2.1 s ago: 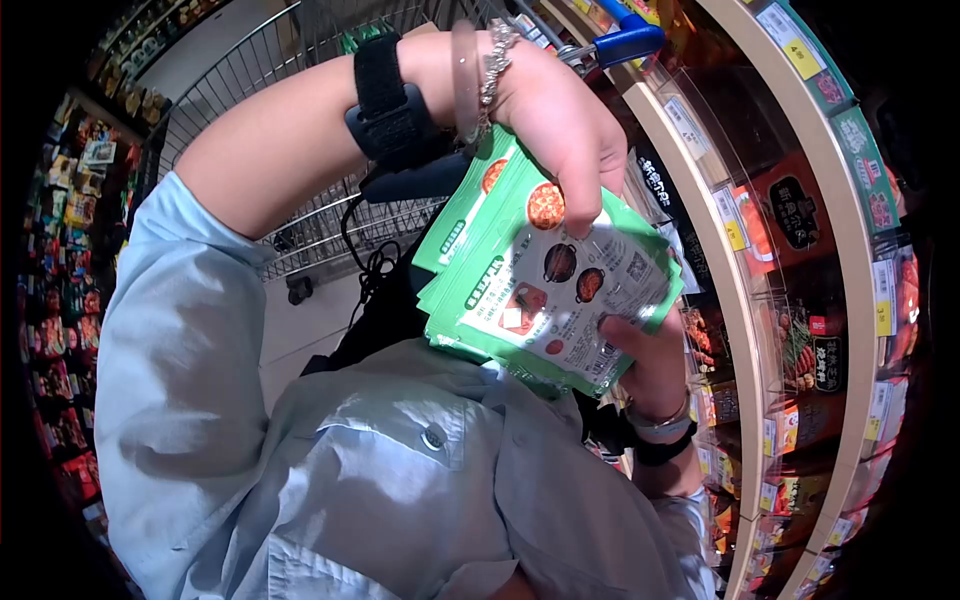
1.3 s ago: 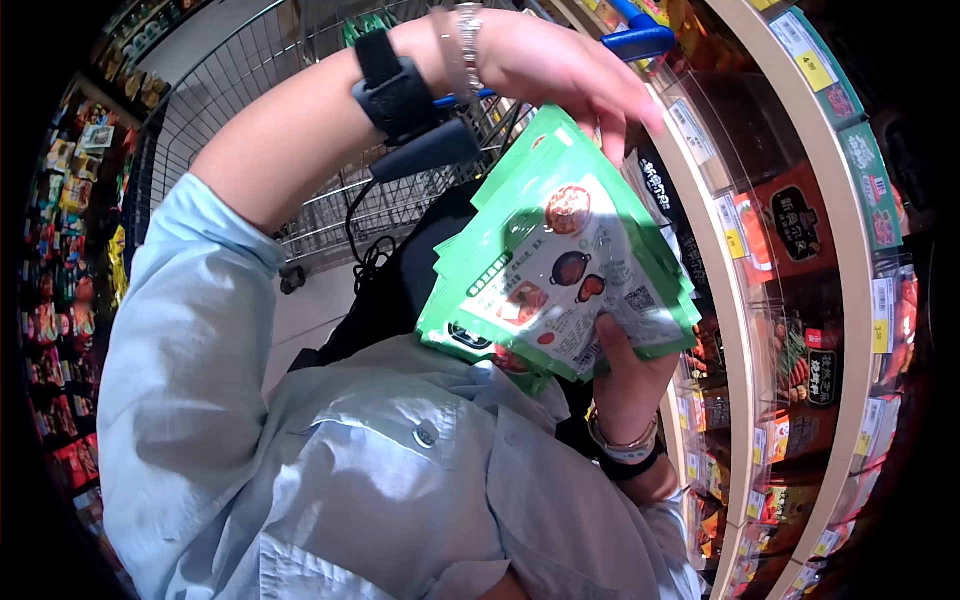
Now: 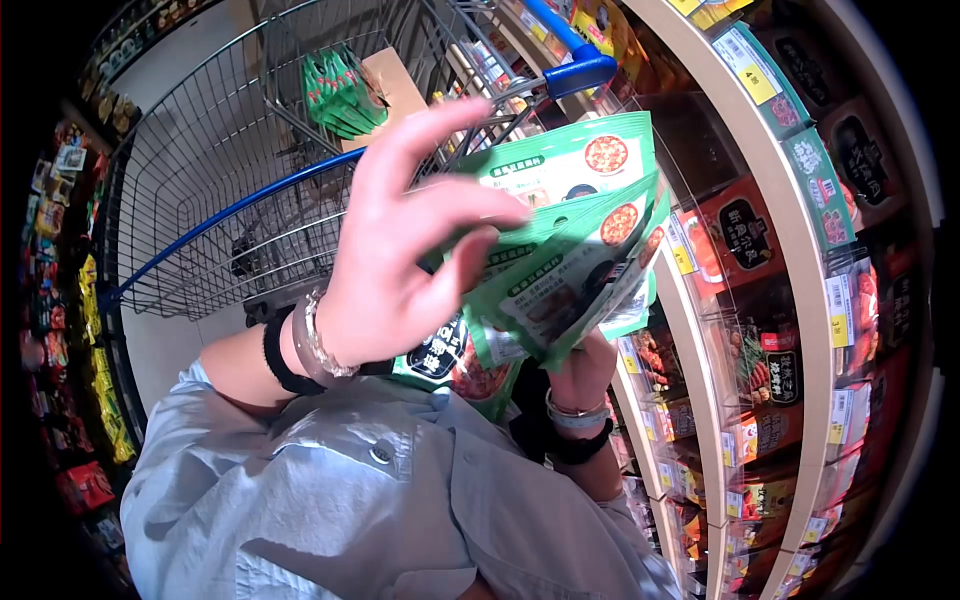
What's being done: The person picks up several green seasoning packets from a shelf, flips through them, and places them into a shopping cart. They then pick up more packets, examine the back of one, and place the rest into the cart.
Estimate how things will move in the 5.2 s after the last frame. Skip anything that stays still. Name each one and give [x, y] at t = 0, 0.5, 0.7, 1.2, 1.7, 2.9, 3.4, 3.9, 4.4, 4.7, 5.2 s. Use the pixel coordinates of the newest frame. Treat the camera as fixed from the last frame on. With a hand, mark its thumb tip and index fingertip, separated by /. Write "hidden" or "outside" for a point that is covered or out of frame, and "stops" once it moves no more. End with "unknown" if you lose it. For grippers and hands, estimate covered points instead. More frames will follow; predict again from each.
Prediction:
stack of green seasoning packets: [573, 240] [587, 257] [577, 256] [568, 246] [579, 254] [558, 210] [511, 263] [451, 357] [456, 398] [476, 427] [501, 452]
left hand: [473, 230]/[516, 195] [534, 336]/[518, 254] [530, 317]/[511, 237] [500, 278]/[457, 131] [528, 295]/[498, 195] [506, 309]/[523, 196] [423, 261]/[504, 242] [400, 277]/[484, 293] [438, 340]/[498, 352] [446, 366]/[508, 374] [439, 430]/[505, 409]
right hand: [578, 315]/[576, 275] [588, 302]/[574, 278] [585, 305]/[572, 275] [553, 312]/[570, 278] [536, 317]/[554, 292] [579, 270]/[622, 254] [682, 511]/[764, 295] [486, 554]/[463, 424] [521, 392]/[503, 272] [489, 459]/[443, 332] [478, 457]/[443, 398]

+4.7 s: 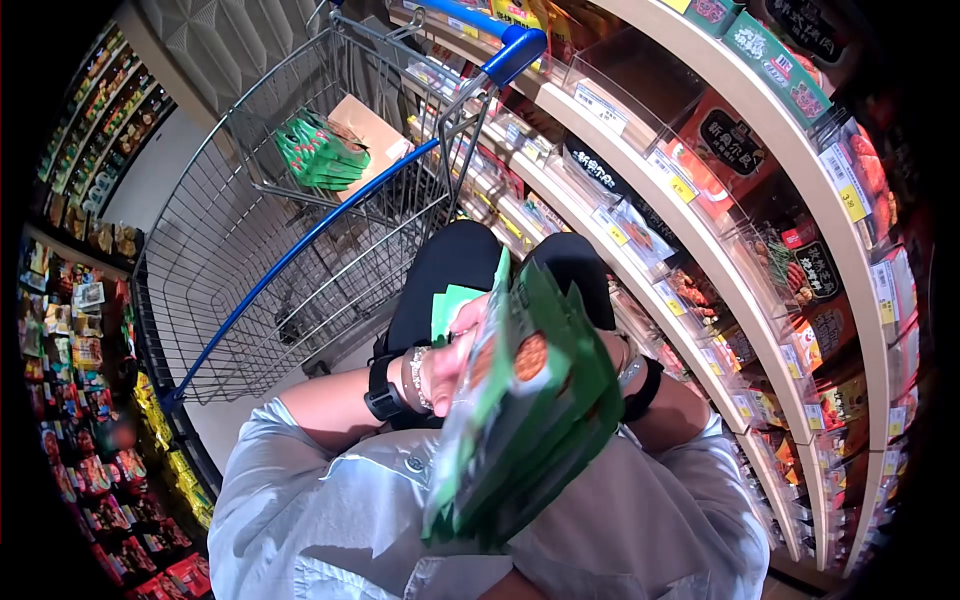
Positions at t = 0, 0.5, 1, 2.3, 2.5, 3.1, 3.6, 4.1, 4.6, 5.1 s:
stack of green seasoning packets: [522, 405] [555, 423] [665, 117] [672, 67] [664, 61] [674, 57] [674, 61] [653, 52] [649, 69] [649, 69]
left hand: [481, 357]/[543, 349] [494, 418]/[552, 384] [478, 303]/[497, 252] [476, 315]/[485, 280] [477, 314]/[482, 281] [472, 301]/[477, 273] [470, 300]/[473, 273] [471, 302]/[475, 272] [470, 303]/[475, 274] [448, 282]/[451, 240]
right hand: [540, 431]/[463, 328] [534, 433]/[488, 388] [659, 120]/[687, 89] [676, 70]/[682, 62] [661, 59]/[671, 57] [669, 63]/[687, 63] [675, 51]/[675, 51] [622, 81]/[629, 76] [611, 62]/[616, 86] [606, 81]/[615, 62]

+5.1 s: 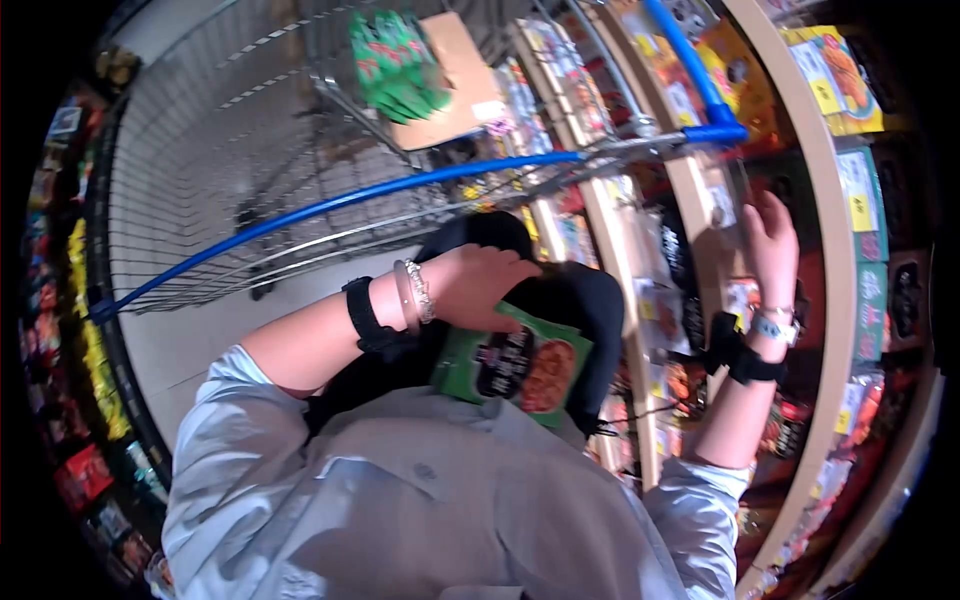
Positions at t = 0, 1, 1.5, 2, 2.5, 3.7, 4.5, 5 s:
bunch of green seasoning packets: [398, 67] [429, 73] [444, 78] [440, 72] [424, 62] [570, 517] [561, 450] [558, 434]
left hand: [512, 322]/[530, 270] [426, 26]/[404, 33] [434, 34]/[394, 23] [444, 39]/[424, 35] [435, 48]/[419, 41] [525, 536]/[579, 448] [562, 376]/[585, 411] [566, 383]/[584, 415]
right hand: [748, 204]/[761, 188] [713, 285]/[723, 258] [688, 281]/[696, 255] [680, 283]/[689, 258] [674, 284]/[683, 258] [620, 513]/[655, 465] [643, 444]/[678, 420] [653, 418]/[665, 400]

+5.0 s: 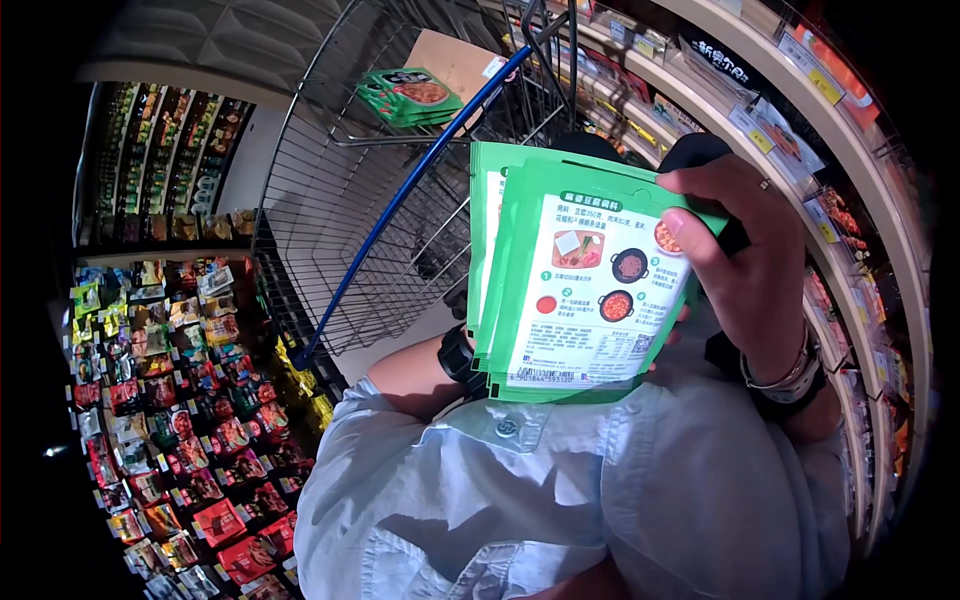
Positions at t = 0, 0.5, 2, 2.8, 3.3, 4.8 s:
bunch of green seasoning packets: [588, 277] [587, 281] [573, 299] [581, 304] [598, 294] [640, 262]
green seasoning packet: hidden hidden [551, 219] [538, 224] [525, 220] [418, 205]
left hand: [584, 224]/[658, 261] [590, 223]/[656, 256] [560, 224]/[630, 248] [561, 227]/[629, 245] [535, 225]/[611, 235] [395, 195]/[490, 155]
right hand: [682, 214]/[677, 183] [671, 229]/[672, 202] [654, 354]/[675, 328] [654, 330]/[672, 304] [710, 308]/[685, 195] [624, 317]/[608, 291]

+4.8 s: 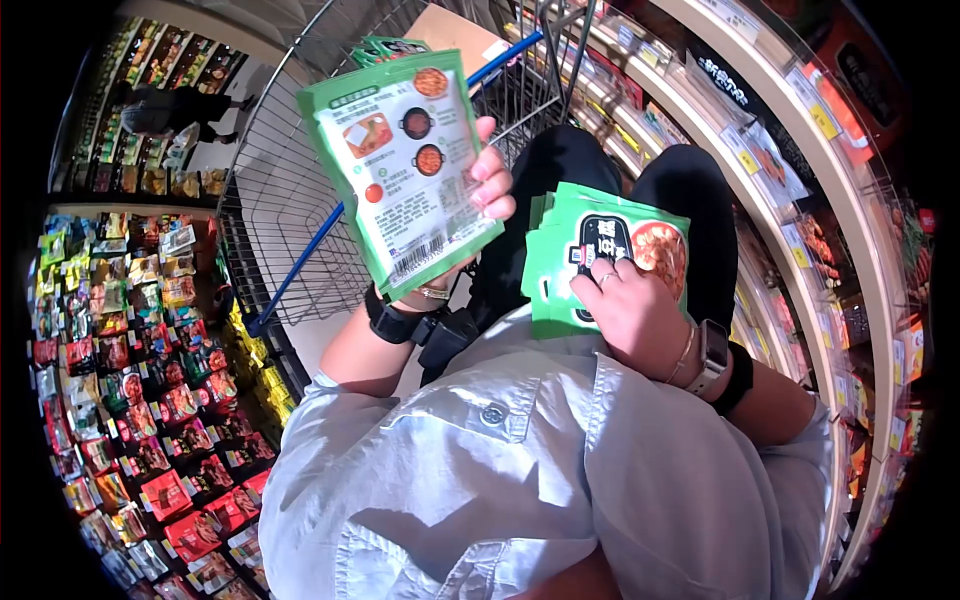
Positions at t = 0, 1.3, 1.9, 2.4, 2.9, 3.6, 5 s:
bunch of green seasoning packets: [618, 258] [640, 261] stops
green seasoning packet: [408, 168] outside outside outside stops
bunch of green seasoning packets: [387, 52] [387, 52] [387, 52] [387, 52] [412, 54] outside [643, 162]
left hand: [389, 151]/[492, 127] [601, 234]/[618, 172] [319, 67]/[324, 64] [376, 30]/[382, 16] [407, 46]/[380, 48] outside [561, 252]/[589, 205]
right hand: [601, 308]/[587, 281] outside [792, 1]/[807, 3] unknown

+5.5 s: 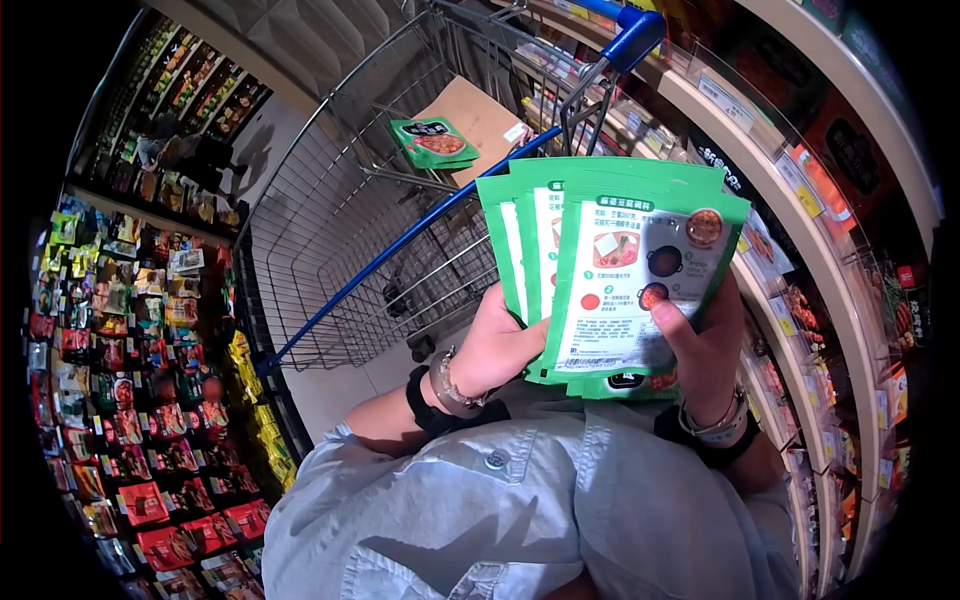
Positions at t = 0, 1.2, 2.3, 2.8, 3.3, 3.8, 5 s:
bunch of green seasoning packets: [622, 267] [601, 270] [638, 331] [658, 338] [641, 345] [639, 352] [677, 364]
small bunch of green seasoning packets: [434, 142] [434, 142] [434, 142] [452, 138] [441, 121] [506, 92] [615, 203]
left hand: [563, 314]/[571, 275] [545, 299]/[562, 257] [424, 119]/[416, 115] [433, 138]/[423, 132] [439, 111]/[432, 117] [445, 108]/[446, 87] [559, 240]/[585, 241]
right hand: [657, 302]/[679, 248] [652, 298]/[669, 259] [654, 393]/[666, 341] [691, 356]/[708, 324] [668, 355]/[686, 317] [671, 353]/[685, 319] [710, 305]/[701, 283]

